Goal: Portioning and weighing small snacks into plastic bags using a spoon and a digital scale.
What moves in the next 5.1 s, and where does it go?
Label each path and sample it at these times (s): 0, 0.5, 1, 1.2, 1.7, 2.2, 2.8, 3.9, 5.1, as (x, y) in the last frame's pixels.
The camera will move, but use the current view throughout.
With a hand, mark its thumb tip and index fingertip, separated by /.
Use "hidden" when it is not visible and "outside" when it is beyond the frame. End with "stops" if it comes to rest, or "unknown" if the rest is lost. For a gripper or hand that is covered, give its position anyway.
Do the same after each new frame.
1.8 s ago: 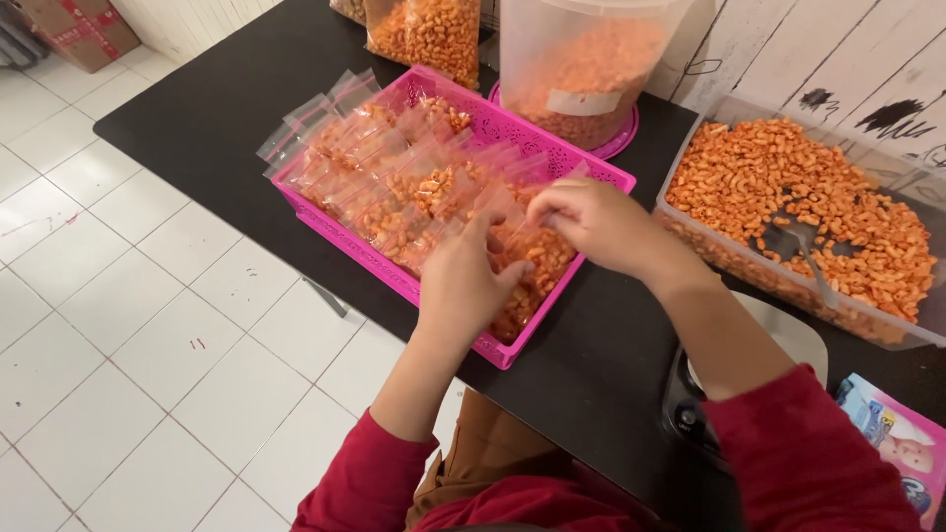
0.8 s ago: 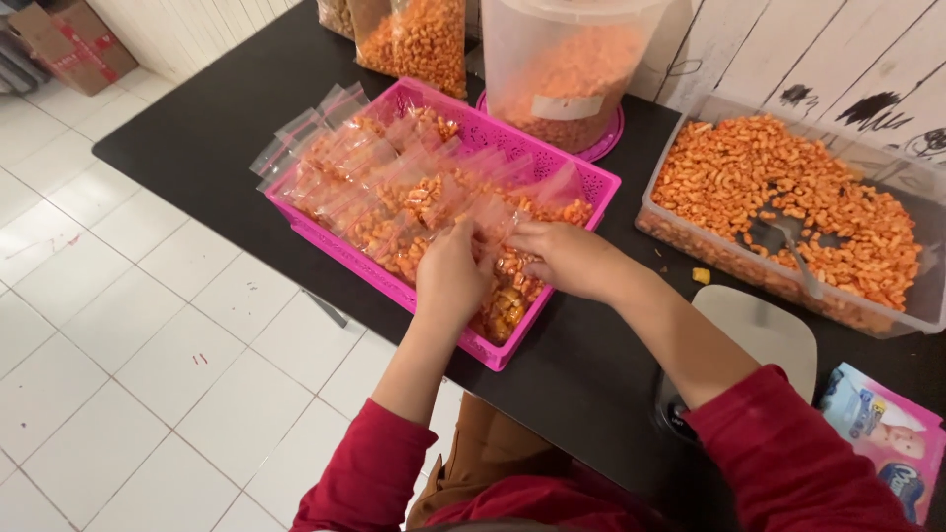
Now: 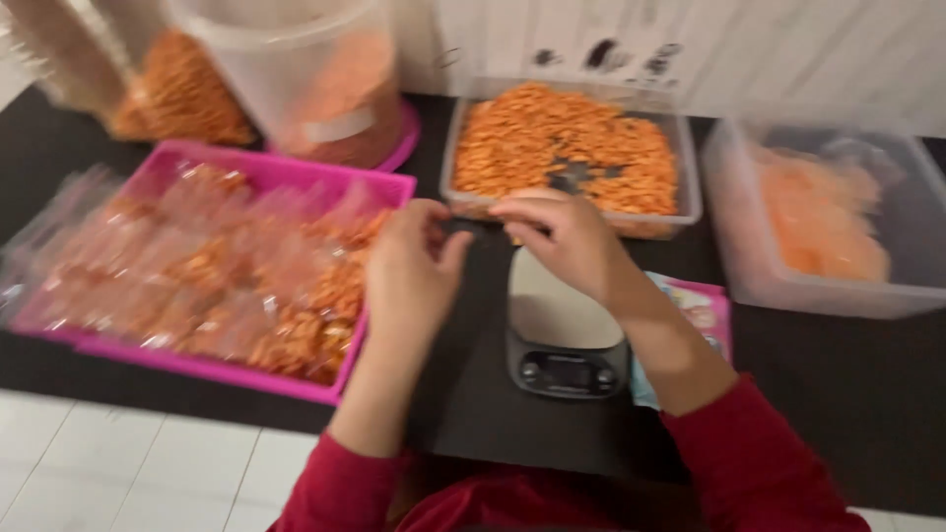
metal spoon: (573, 179) (573, 179) (573, 179) (573, 179) (573, 179) (573, 179) (584, 197) (620, 135) (591, 164)
small clear zip bag for snacks: hidden hidden (811, 220) (824, 216) (618, 152) (559, 140) (520, 129) (530, 132) (533, 138)
left hand: (468, 241)/(447, 216) (781, 202)/(786, 195) (782, 211)/(791, 191) (818, 209)/(811, 199) (624, 157)/(610, 155) (582, 179)/(558, 84) (548, 132)/(525, 99) (563, 150)/(532, 100) (561, 151)/(536, 109)
right hand: (503, 226)/(490, 210) (821, 237)/(825, 214) (811, 238)/(837, 211) (844, 212)/(847, 206) (698, 143)/(692, 127) (565, 131)/(553, 121) (599, 201)/(565, 204) (628, 118)/(616, 129) (576, 160)/(573, 170)

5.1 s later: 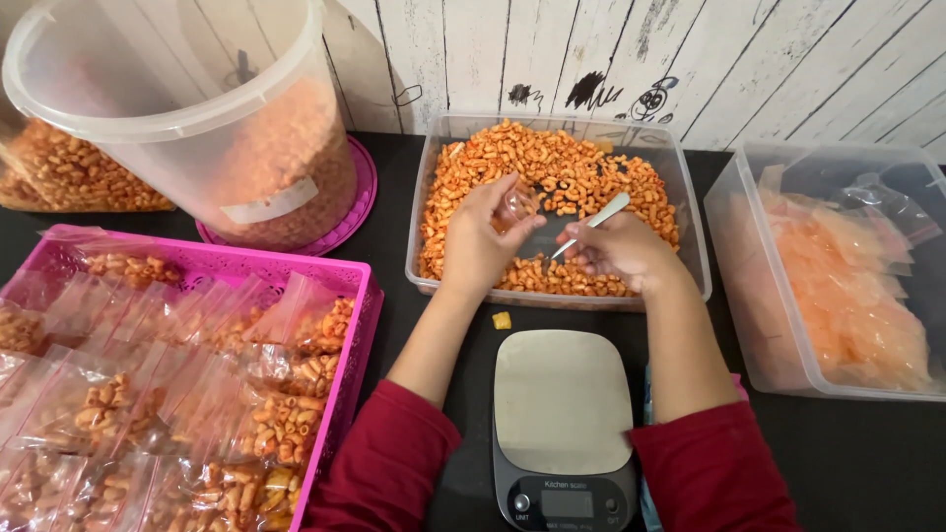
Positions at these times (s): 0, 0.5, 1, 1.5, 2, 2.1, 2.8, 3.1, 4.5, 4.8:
metal spoon: (584, 231) (641, 190) (609, 196) (618, 192) (578, 202) (558, 219) (576, 268) (580, 294) (571, 271) (571, 271)
small clear zip bag for snacks: (513, 208) (515, 208) (519, 218) (514, 220) (523, 220) (521, 218) (517, 210) (538, 257) (568, 402) (556, 392)
left hand: (548, 224)/(515, 173) (546, 227)/(516, 179) (550, 240)/(527, 181) (541, 240)/(511, 182) (557, 249)/(534, 174) (552, 237)/(530, 173) (516, 191)/(529, 181) (550, 228)/(551, 219) (551, 357)/(532, 312) (560, 390)/(544, 341)
right hand: (566, 229)/(563, 237) (652, 173)/(638, 182) (606, 181)/(592, 193) (630, 174)/(614, 186) (567, 193)/(563, 196) (549, 211)/(544, 209) (576, 267)/(568, 254) (559, 323)/(561, 286) (638, 374)/(637, 351) (575, 387)/(574, 363)

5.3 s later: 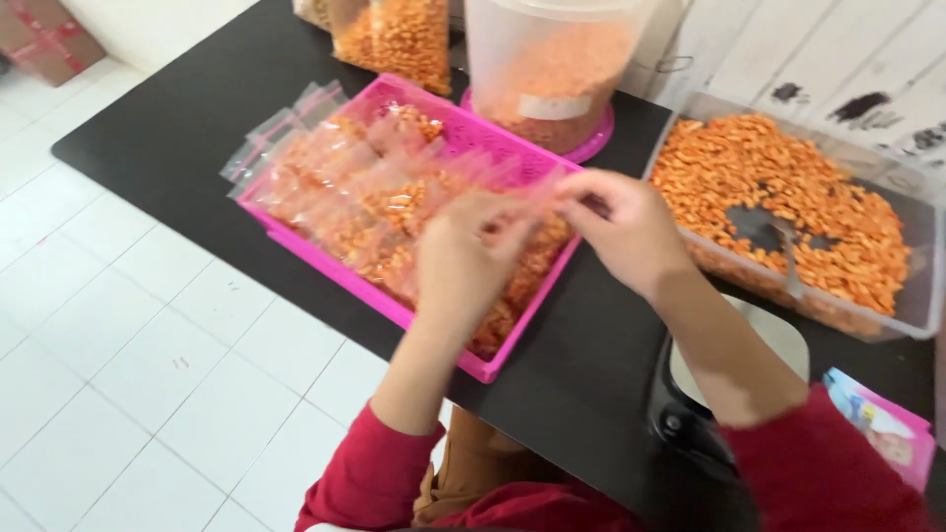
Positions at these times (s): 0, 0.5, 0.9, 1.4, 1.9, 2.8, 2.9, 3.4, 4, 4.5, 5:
metal spoon: (789, 259) (789, 259) (789, 259) (789, 259) (789, 259) (789, 259) (789, 259) (789, 259) (789, 259) (793, 257) (829, 216)
small clear zip bag for snacks: (541, 219) (437, 217) stops
small clear zip bag for snacks: hidden hidden hidden hidden outside outside outside (887, 236) (791, 190) (768, 176) (757, 169)
left hand: (535, 223)/(535, 209) (424, 222)/(399, 219) (553, 221)/(517, 163) outside outside outside outside (890, 248)/(896, 234) (798, 192)/(786, 186) (790, 192)/(786, 159) (790, 179)/(772, 147)
right hand: (556, 205)/(554, 192) (438, 193)/(440, 171) (606, 180)/(608, 151) outside outside outside outside (915, 239)/outside (827, 186)/(808, 172) (846, 227)/(813, 211) (846, 214)/(827, 208)

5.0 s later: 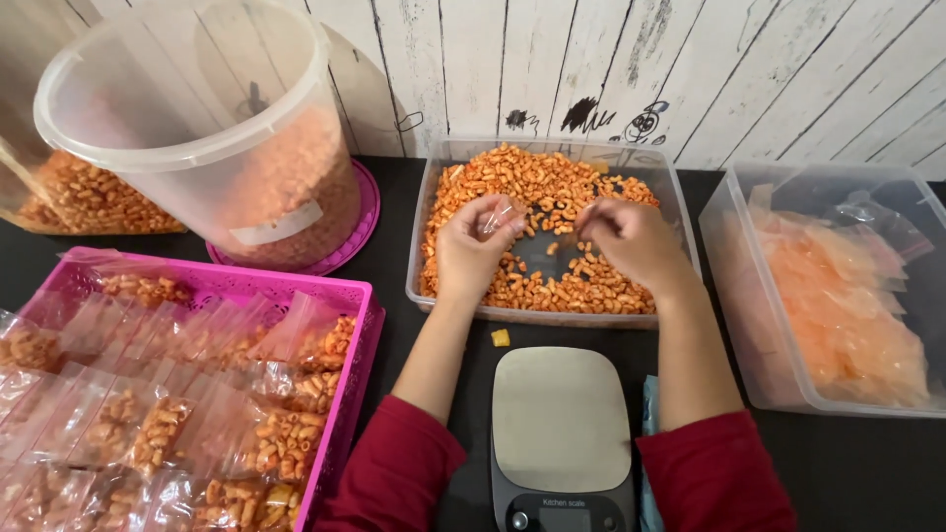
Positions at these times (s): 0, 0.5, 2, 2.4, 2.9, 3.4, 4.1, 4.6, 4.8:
metal spoon: (587, 232) (564, 237) (625, 182) (573, 239) (622, 211) (588, 204) (611, 204) (589, 295) (580, 280)
small clear zip bag for snacks: (500, 220) (499, 216) (513, 227) (510, 225) (507, 223) (517, 232) (515, 229) (531, 252) (552, 296)
left hand: (529, 222)/(504, 193) (527, 220)/(499, 193) (539, 237)/(520, 209) (537, 234)/(519, 209) (533, 231)/(513, 206) (549, 252)/(523, 215) (530, 219)/(532, 206) (540, 233)/(537, 225) (566, 279)/(560, 264)
right hand: (591, 234)/(575, 232) (571, 228)/(565, 229) (662, 161)/(639, 173) (586, 216)/(580, 228) (660, 189)/(649, 201) (608, 181)/(595, 193) (619, 205)/(609, 199) (567, 325)/(578, 299) (571, 332)/(591, 277)

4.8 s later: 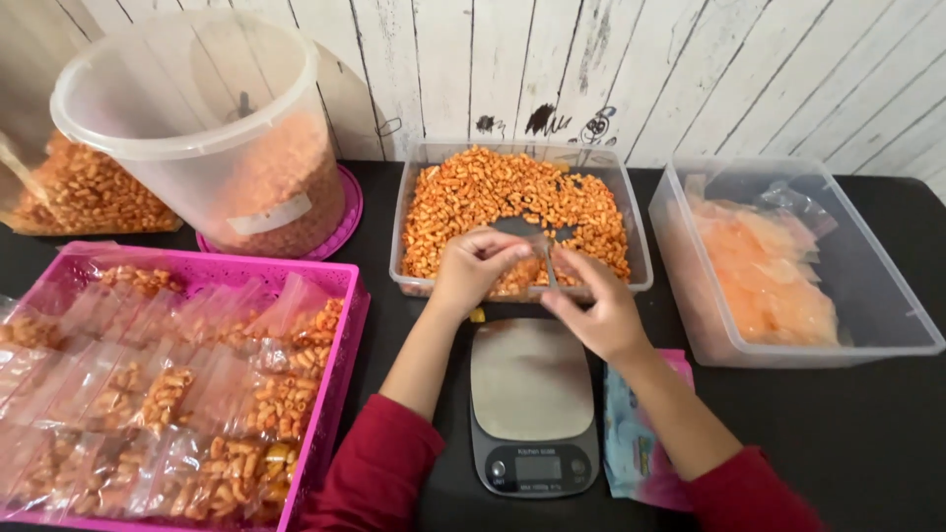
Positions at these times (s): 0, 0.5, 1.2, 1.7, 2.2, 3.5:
small clear zip bag for snacks: (520, 266) (539, 369) (532, 381) (527, 384) (378, 367) (86, 406)
left hand: (531, 253)/(526, 240) (528, 352)/(526, 330) (505, 342)/(482, 306) (518, 346)/(509, 344) (397, 356)/(379, 336) (421, 334)/(380, 289)
right hand: (537, 297)/(552, 249) (559, 348)/(560, 340) (578, 354)/(578, 328) (541, 366)/(539, 348) (389, 325)/(380, 322) (439, 299)/(442, 266)

